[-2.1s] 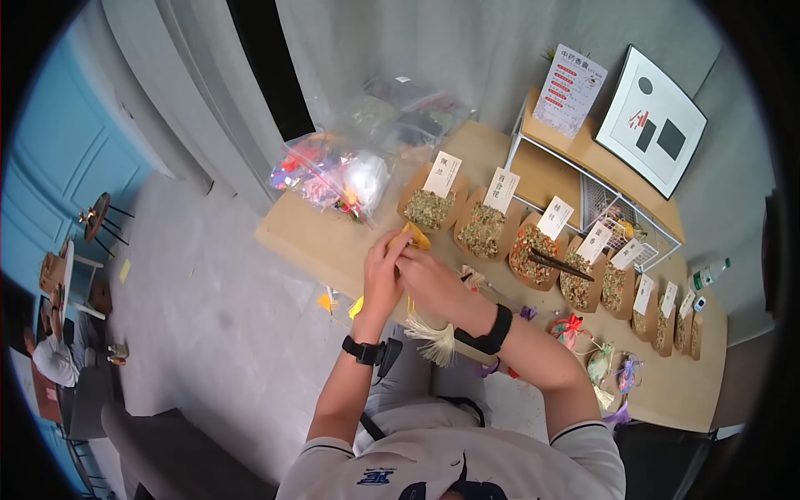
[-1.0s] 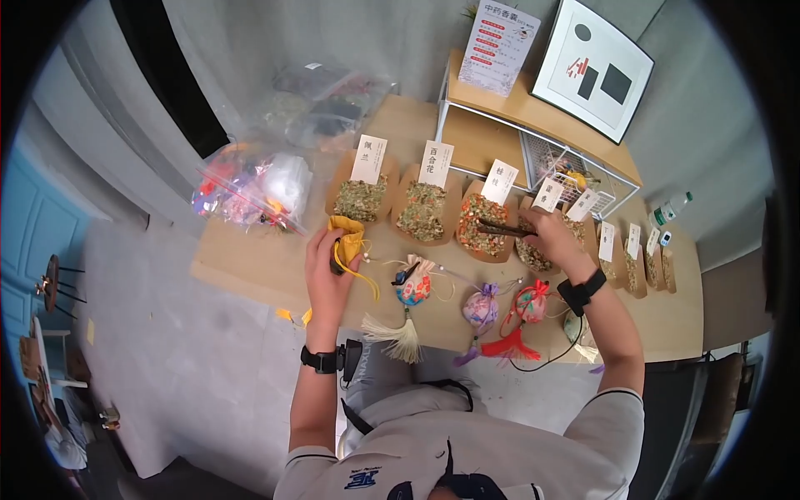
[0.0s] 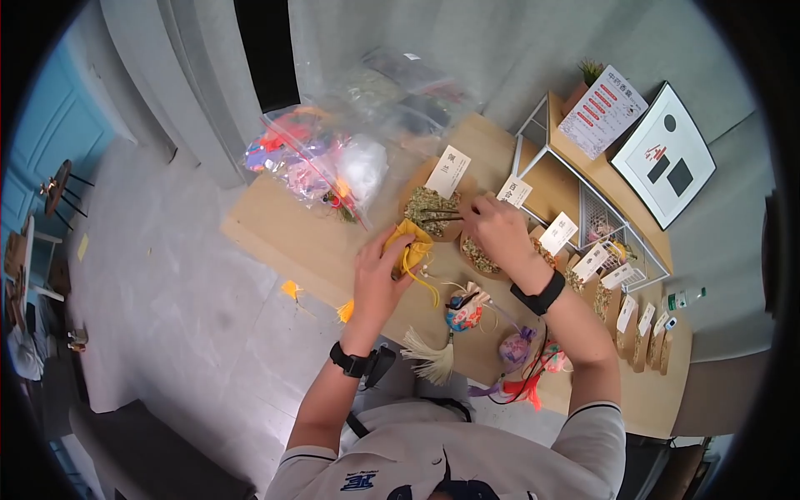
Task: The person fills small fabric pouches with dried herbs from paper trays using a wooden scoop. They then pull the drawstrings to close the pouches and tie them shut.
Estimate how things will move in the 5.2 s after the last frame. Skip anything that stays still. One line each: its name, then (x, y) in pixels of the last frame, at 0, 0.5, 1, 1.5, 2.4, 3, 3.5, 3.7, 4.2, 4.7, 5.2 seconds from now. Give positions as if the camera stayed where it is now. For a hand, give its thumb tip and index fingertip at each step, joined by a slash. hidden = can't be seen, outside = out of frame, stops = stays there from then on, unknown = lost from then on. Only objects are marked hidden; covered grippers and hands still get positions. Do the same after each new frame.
dark wooden tongs: (450, 215) (452, 211) (451, 213) (465, 211) (448, 224) (468, 211) (458, 219) (455, 221) (465, 213) (453, 225) (464, 194)
right hand: (466, 225)/(471, 216) (460, 217)/(473, 214) (454, 221)/(469, 220) (470, 218)/(484, 219) (461, 234)/(475, 226) (473, 212)/(482, 213) (458, 225)/(472, 222) (459, 226)/(478, 227) (472, 219)/(483, 216) (469, 231)/(479, 223) (471, 196)/(480, 196)

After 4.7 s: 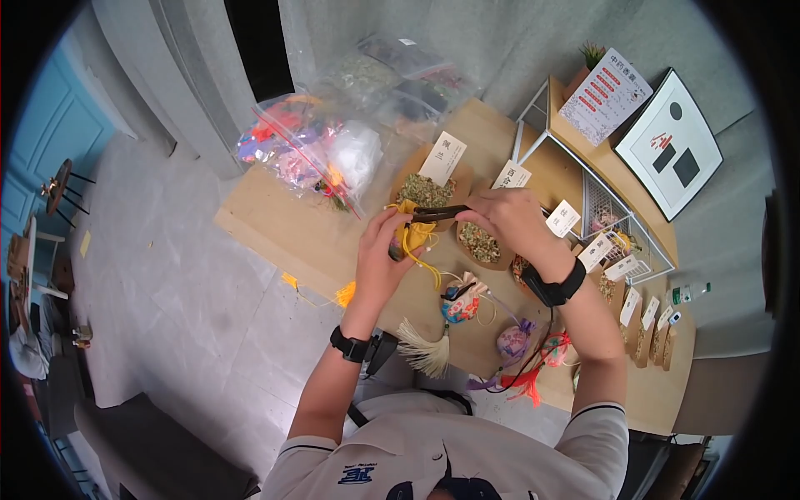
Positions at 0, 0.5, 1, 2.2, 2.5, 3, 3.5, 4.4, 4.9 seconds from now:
dark wooden tongs: (445, 212) (460, 180) (448, 195) (453, 199) (444, 218) (459, 218) (456, 205) (453, 207) (446, 193)
right hand: (464, 219)/(475, 210) (468, 182)/(477, 182) (457, 198)/(464, 193) (464, 205)/(473, 203) (458, 226)/(471, 220) (469, 221)/(483, 213) (463, 213)/(480, 210) (461, 216)/(474, 214) (453, 202)/(462, 193)

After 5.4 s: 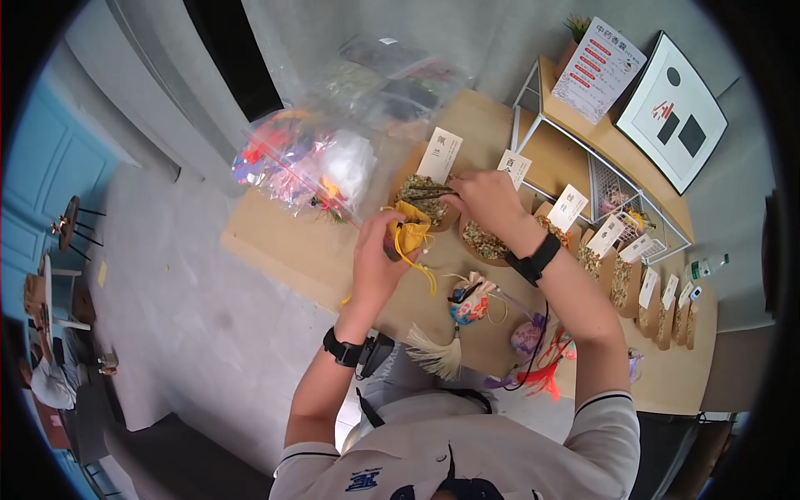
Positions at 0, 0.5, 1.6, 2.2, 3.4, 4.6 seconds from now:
dark wooden tongs: (438, 192) (438, 198) (460, 191) (444, 209) (436, 216) (442, 200)
right hand: (444, 202)/(464, 197) (446, 209)/(467, 210) (468, 192)/(482, 196) (448, 216)/(468, 212) (451, 224)/(475, 218) (448, 206)/(461, 199)

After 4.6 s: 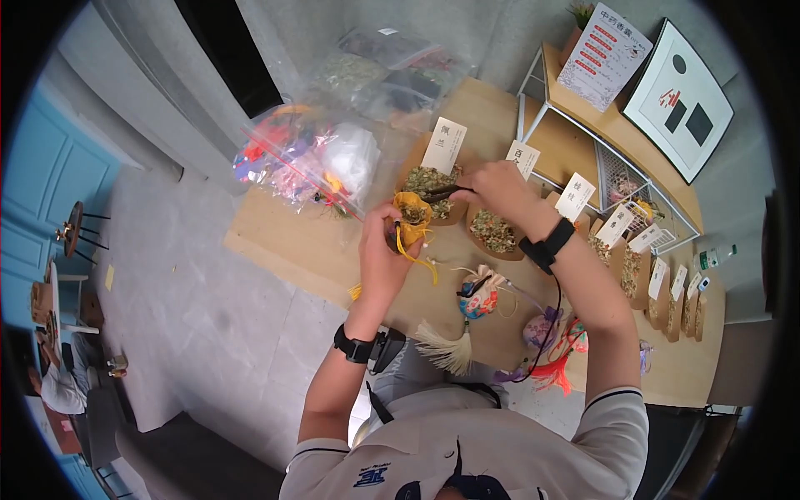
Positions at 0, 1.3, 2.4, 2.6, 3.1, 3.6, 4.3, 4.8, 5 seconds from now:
dark wooden tongs: (449, 191) (440, 203) (453, 204) (452, 199) (452, 192) (430, 207) (460, 204) (450, 206) (445, 208)
right hand: (455, 198)/(468, 190) (457, 212)/(476, 203) (457, 213)/(484, 206) (462, 206)/(485, 204) (464, 197)/(477, 194) (443, 215)/(463, 201) (471, 196)/(499, 201) (451, 205)/(474, 208) (454, 211)/(469, 212)

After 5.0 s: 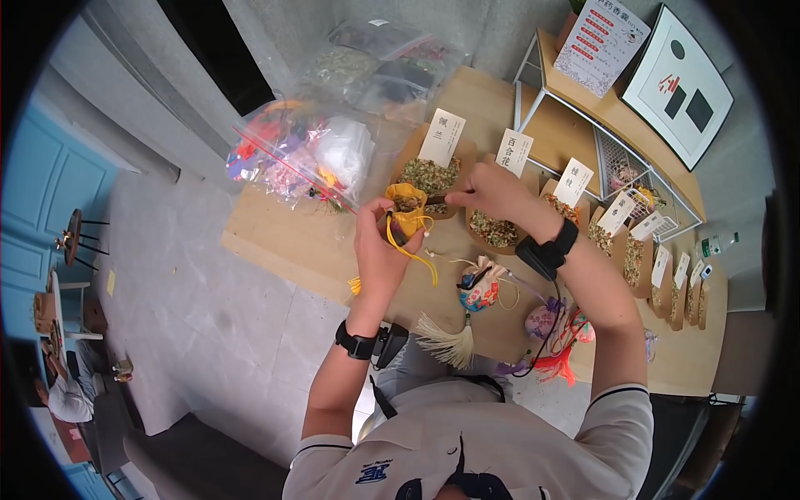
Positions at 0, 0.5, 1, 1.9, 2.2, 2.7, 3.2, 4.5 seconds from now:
dark wooden tongs: (442, 199) (456, 166) (436, 179) (452, 198) (446, 198) (441, 181) (423, 202) (442, 184)
right hand: (451, 202)/(467, 202) (467, 171)/(479, 174) (450, 184)/(469, 181) (455, 203)/(476, 196) (454, 206)/(481, 205) (454, 189)/(477, 189) (438, 212)/(462, 197) (452, 181)/(465, 178)

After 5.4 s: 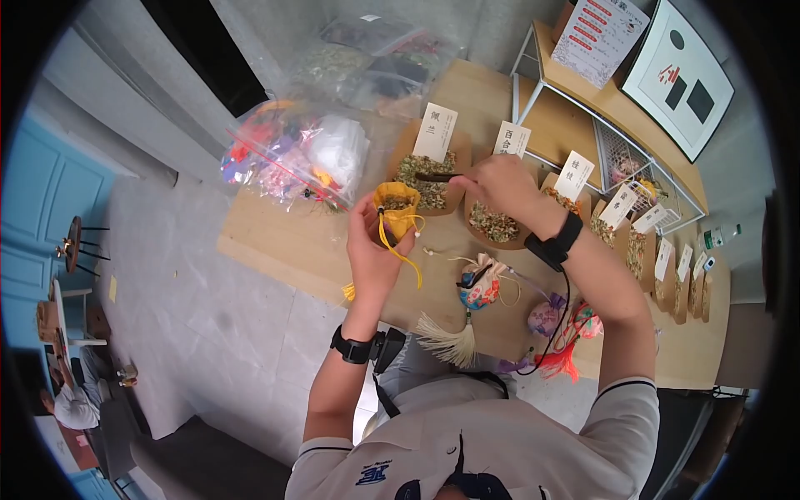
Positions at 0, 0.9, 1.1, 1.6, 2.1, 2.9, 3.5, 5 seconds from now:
dark wooden tongs: (445, 177) (420, 200) (438, 163) (435, 147) (431, 178) (441, 168) (426, 191) (443, 193)
right hand: (454, 185)/(474, 184) (437, 211)/(461, 196) (454, 175)/(479, 165) (445, 146)/(457, 143) (439, 172)/(447, 165) (453, 174)/(470, 171) (442, 196)/(463, 184) (448, 204)/(473, 197)

